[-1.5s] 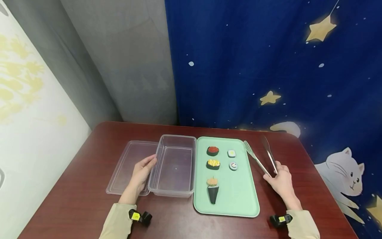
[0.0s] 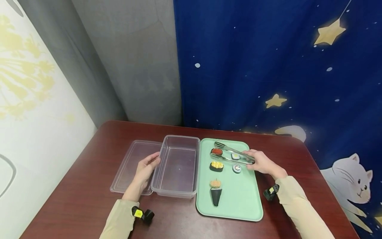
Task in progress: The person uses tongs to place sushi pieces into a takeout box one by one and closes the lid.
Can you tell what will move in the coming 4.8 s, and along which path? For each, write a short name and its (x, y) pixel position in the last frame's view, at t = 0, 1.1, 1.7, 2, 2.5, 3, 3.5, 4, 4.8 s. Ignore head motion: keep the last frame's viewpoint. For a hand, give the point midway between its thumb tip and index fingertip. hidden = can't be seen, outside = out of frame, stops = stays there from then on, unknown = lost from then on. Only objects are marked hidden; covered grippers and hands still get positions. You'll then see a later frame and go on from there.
metal tongs: (233, 155) (233, 156) (234, 147) (228, 142) (209, 140) (192, 145) (187, 148) stops
red roe sushi: (217, 153) (218, 152) (220, 143) (213, 138) (193, 137) (176, 144) (173, 148) (173, 151) (173, 152)
right hand: (242, 159) (241, 160) (243, 153) (237, 148) (218, 144) (201, 146) (195, 147) (192, 148) (194, 150)

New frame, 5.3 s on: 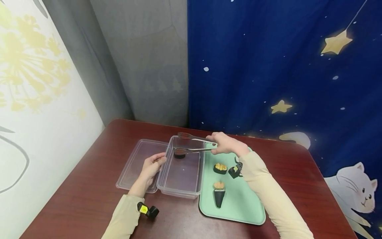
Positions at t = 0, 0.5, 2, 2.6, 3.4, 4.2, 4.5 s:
metal tongs: (195, 144) (212, 142) (248, 168) (246, 172) (246, 171) (242, 159) (235, 156)
square maki roll with green center: (239, 159) (239, 159) (239, 159) (239, 159) (241, 158) (234, 145) (226, 142)
right hand: (206, 145) (221, 147) (252, 180) (248, 181) (249, 180) (245, 169) (237, 165)

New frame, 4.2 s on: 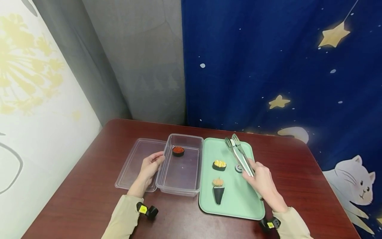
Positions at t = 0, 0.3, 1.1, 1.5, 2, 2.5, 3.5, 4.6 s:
metal tongs: (240, 155) (233, 153) (206, 153) (198, 154) (192, 158) (194, 157) (195, 152) (232, 171)
square maki roll with green center: (232, 142) (224, 139) (195, 142) (191, 144) (186, 151) (192, 150) (194, 154) (194, 154)
right hand: (243, 166) (236, 162) (208, 162) (201, 165) (193, 172) (194, 173) (197, 164) (240, 176)

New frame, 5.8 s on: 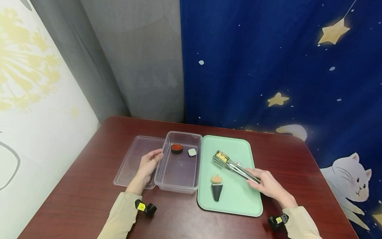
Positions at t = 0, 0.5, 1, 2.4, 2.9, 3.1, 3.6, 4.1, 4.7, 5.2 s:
metal tongs: (236, 167) (235, 158) (222, 151) (190, 156) (188, 157) (189, 158) (189, 159) (195, 151) (206, 147) (202, 149)
yellow corn sushi: (221, 158) (219, 148) (205, 142) (174, 155) (174, 157) (174, 158) stops
right hand: (244, 175) (243, 168) (229, 159) (199, 160) (196, 158) (197, 159) (197, 161) (203, 153) (215, 148) (213, 151)

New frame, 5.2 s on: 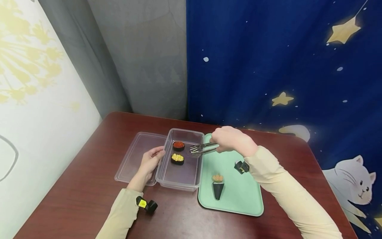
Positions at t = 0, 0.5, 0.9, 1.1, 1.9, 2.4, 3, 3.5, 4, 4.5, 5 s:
metal tongs: (204, 148) (202, 150) (201, 149) (201, 149) (198, 147) (208, 141) (232, 147) (248, 164) (254, 172) stops
right hand: (216, 150) (214, 149) (210, 148) (210, 147) (204, 145) (218, 144) (242, 155) (257, 173) (261, 183) stops

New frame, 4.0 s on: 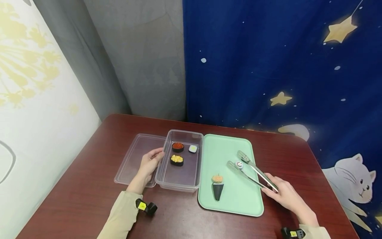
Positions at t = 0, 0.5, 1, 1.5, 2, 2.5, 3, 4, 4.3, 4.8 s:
metal tongs: (253, 172) (252, 173) (252, 173) (247, 160) (220, 150) (209, 151) (206, 152) (200, 156) (198, 156) (197, 157)
round swirl sushi roll: (239, 165) (239, 164) (239, 162) (232, 149) (203, 142) (193, 147) (193, 152) (190, 159) stops
right hand: (260, 183) (259, 184) (260, 183) (255, 171) (230, 159) (216, 157) (215, 154) (212, 159) (210, 158) (207, 158)

